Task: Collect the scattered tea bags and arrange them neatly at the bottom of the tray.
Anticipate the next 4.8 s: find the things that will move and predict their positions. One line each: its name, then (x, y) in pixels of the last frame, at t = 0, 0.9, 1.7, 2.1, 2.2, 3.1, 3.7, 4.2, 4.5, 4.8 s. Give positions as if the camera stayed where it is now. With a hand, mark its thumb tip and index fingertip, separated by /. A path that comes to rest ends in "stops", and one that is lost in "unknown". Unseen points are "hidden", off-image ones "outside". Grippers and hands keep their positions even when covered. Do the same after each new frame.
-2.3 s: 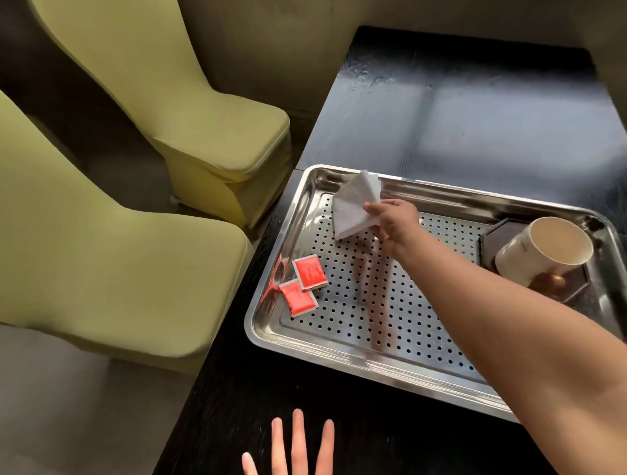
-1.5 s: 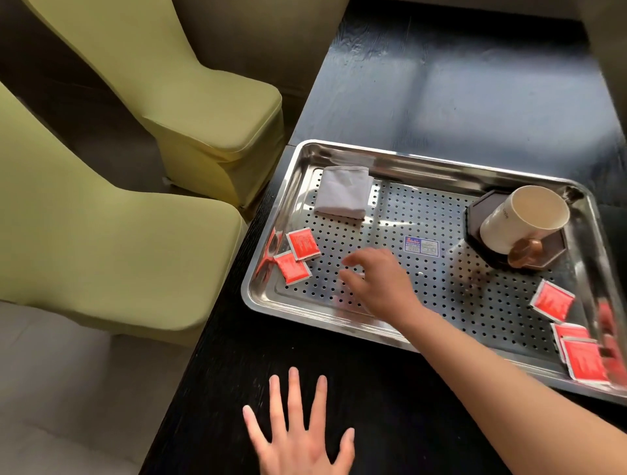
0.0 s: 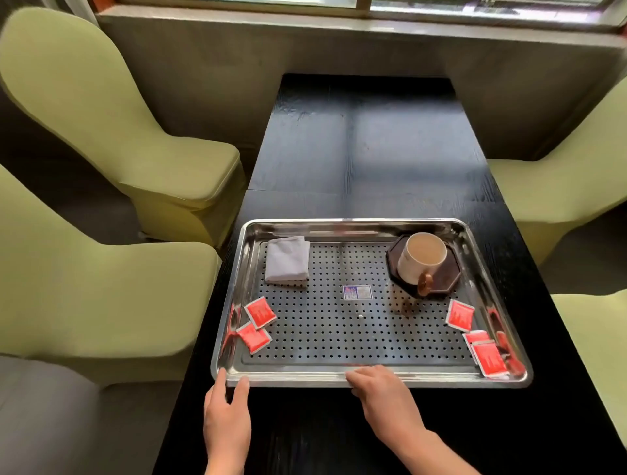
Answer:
perforated steel tray: (361, 299) (362, 313) stops
red tea bag: (261, 312) (261, 312) (329, 343) (343, 349) (343, 349) (338, 350) (333, 351) stops
red tea bag: (254, 337) (255, 359) (311, 367) (326, 374) (326, 375) (330, 381) (326, 379) stops
red tea bag: (459, 315) (459, 315) (459, 315) (472, 330) (467, 331) (367, 350) (358, 350) (358, 357) stops
red tea bag: (476, 341) (485, 360) (395, 368) (370, 370) (370, 370) (356, 379) (349, 383) stops
red tea bag: (490, 358) (499, 372) (406, 368) (387, 375) (387, 375) (375, 377) (361, 380) stops
left hand: (244, 378)/(227, 366) (256, 356)/(251, 336) (336, 381)/(333, 358) (330, 376)/(328, 351) (332, 375)/(329, 347) (334, 388)/(333, 354) (325, 377)/(327, 352) (289, 367)/(293, 349) (287, 348)/(286, 327) (311, 350)/(294, 318)
right hand: (356, 385)/(351, 389) (452, 382)/(457, 358) (398, 389)/(388, 363) (436, 348)/(445, 324) (444, 349)/(454, 328) (364, 385)/(373, 353) (361, 383)/(367, 354) (364, 366)/(365, 350) (346, 326)/(349, 315) (307, 279)/(317, 277)

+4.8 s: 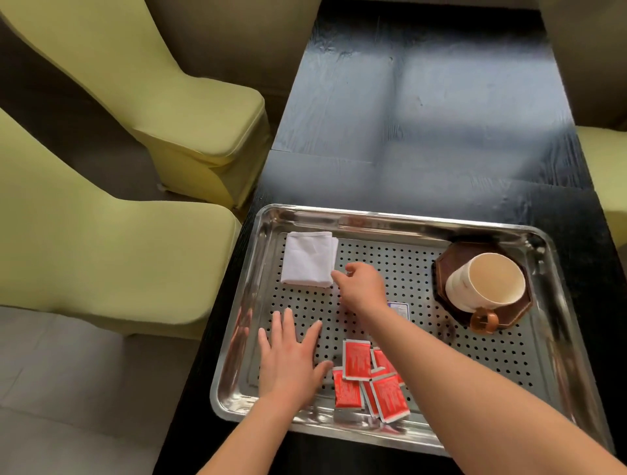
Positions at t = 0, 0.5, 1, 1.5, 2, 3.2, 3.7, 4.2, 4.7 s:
folded white napkin: (310, 259) (295, 250) (289, 245) stops
cream mug with brown handle: (484, 285) (484, 285) (484, 285) (484, 285) (484, 285) (502, 269) (495, 269) (496, 269) (507, 269)
octagonal wooden saucer: (480, 289) (480, 289) (480, 289) (480, 289) (480, 289) (480, 289) (480, 289) (482, 285) (492, 285)
left hand: (332, 354)/(316, 314) (330, 353)/(316, 312) (330, 353)/(316, 312) (317, 341)/(308, 310) (405, 342)/(400, 309) (429, 348)/(416, 300) (439, 307)/(419, 274) (457, 300)/(470, 289) (468, 301)/(469, 277)
right hand: (335, 270)/(346, 266) (316, 254)/(321, 254) (308, 248)/(318, 247) (395, 323)/(395, 316) (482, 323)/(503, 330) (513, 299)/(512, 311) (522, 320)/(522, 314) (515, 321)/(523, 308) (518, 333)/(529, 305)

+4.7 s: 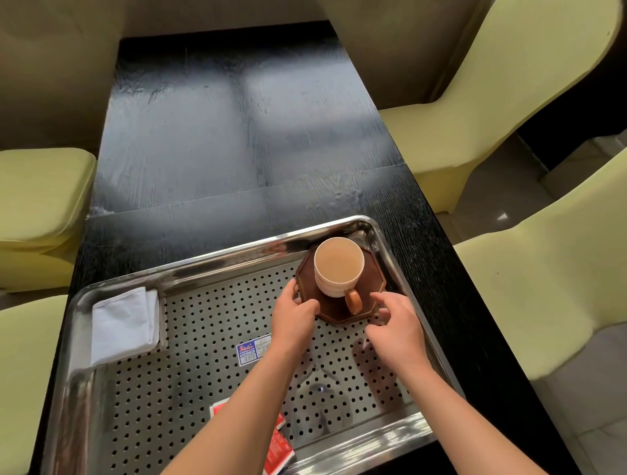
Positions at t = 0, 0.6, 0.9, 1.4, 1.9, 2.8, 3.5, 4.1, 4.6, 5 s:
red tea bag: (228, 464) (228, 464) (228, 464) (228, 464) (230, 462) (216, 454) (217, 458) stops
red tea bag: (280, 420) (280, 420) (280, 420) (280, 420) (280, 420) (280, 420) (280, 420) (280, 420) (280, 420) (262, 402)
red tea bag: (247, 456) (247, 456) (247, 456) (247, 456) (247, 456) (247, 456) outside outside outside outside
red tea bag: (277, 452) (277, 452) (277, 452) (277, 452) (268, 450) (266, 440) (239, 460) (230, 466) outside outside
left hand: (315, 313)/(314, 286) (316, 315)/(314, 286) (313, 319)/(310, 287) (241, 367)/(232, 333) (216, 459)/(199, 429) (204, 453)/(200, 449) (215, 465)/(210, 447) (219, 468)/(202, 449) (219, 464)/(203, 449) (221, 468)/(204, 450)
right hand: (365, 324)/(369, 292) (354, 292)/(358, 302) (355, 289)/(358, 299) (358, 292)/(370, 293) (271, 436)/(284, 417) (267, 442)/(276, 432) (253, 458)/(260, 453) (230, 458)/(259, 441) (286, 433)/(289, 443) (258, 409)/(274, 399)

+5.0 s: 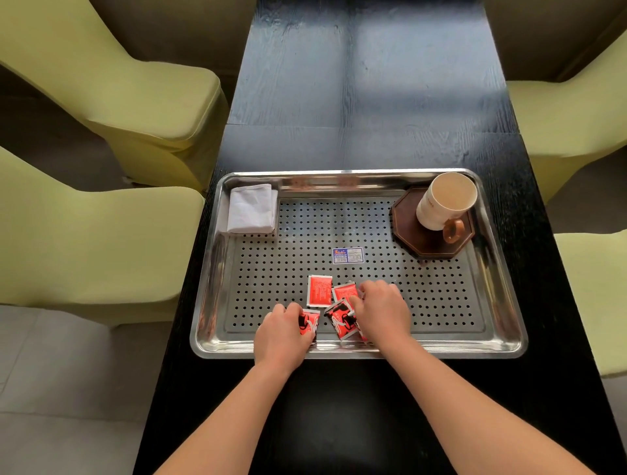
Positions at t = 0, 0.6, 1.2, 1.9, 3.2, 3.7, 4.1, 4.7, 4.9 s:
red tea bag: (319, 291) (319, 291) (319, 291) (313, 290) (332, 288) (330, 291) (341, 286) (335, 319) (326, 325)
red tea bag: (346, 294) (348, 289) (309, 323) stops
red tea bag: (342, 319) (342, 319) (342, 319) (342, 319) (342, 319) (342, 319) (342, 319) (331, 329) (322, 333)
left hand: (312, 324)/(301, 309) (311, 323)/(300, 309) (297, 313)/(301, 319) (301, 319)/(296, 305) (300, 319)/(296, 305) (300, 320)/(297, 305) (300, 319)/(297, 305) (300, 320)/(296, 304) (292, 321)/(295, 305)
right hand: (347, 294)/(359, 292) (344, 286)/(356, 287) (321, 336)/(309, 329) (320, 290)/(319, 276) (340, 304)/(339, 308) (327, 296)/(334, 276) (336, 286)/(340, 273) (334, 309)/(338, 294) (325, 313)/(327, 300)

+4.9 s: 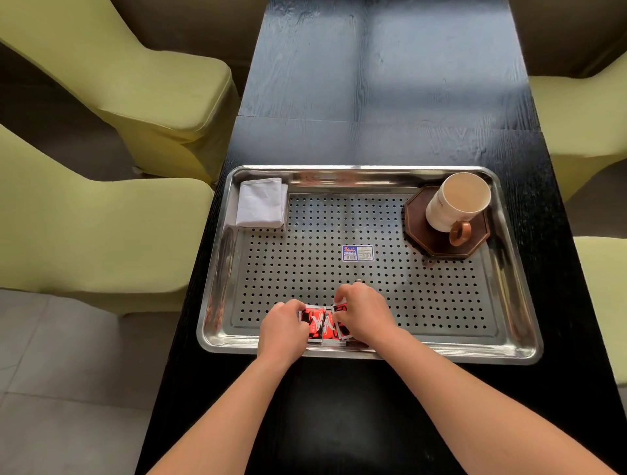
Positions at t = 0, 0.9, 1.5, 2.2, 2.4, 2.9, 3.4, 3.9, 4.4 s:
red tea bag: hidden (375, 324) (363, 325) (360, 323) (357, 325) (352, 323) (361, 323) stops
left hand: (300, 318)/(303, 302) (288, 323)/(288, 319) (289, 322)/(290, 315) (303, 318)/(302, 298) (318, 321)/(311, 295) (323, 327)/(314, 295) (324, 319)/(311, 293) (319, 320)/(314, 297) (315, 324)/(311, 296)
right hand: (334, 312)/(335, 298) (374, 320)/(383, 309) (360, 321)/(374, 311) (357, 324)/(367, 301) (341, 331)/(341, 294) (335, 326)/(340, 299) (351, 317)/(362, 295) (361, 324)/(371, 303) (362, 327)/(370, 299)

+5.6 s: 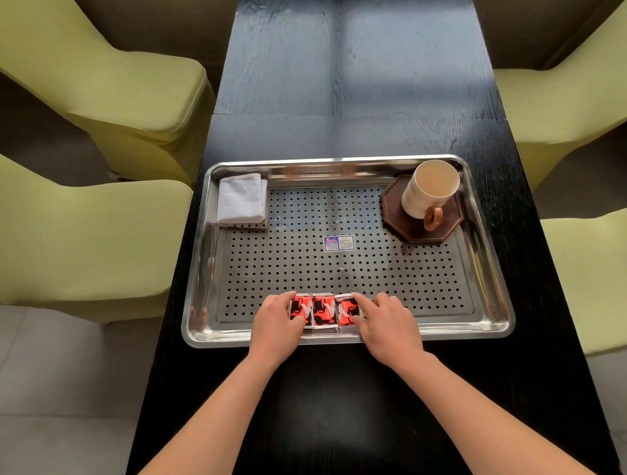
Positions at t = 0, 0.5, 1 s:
right hand: (354, 311)/(357, 292) (362, 312)/(369, 320) (361, 314)/(368, 324)

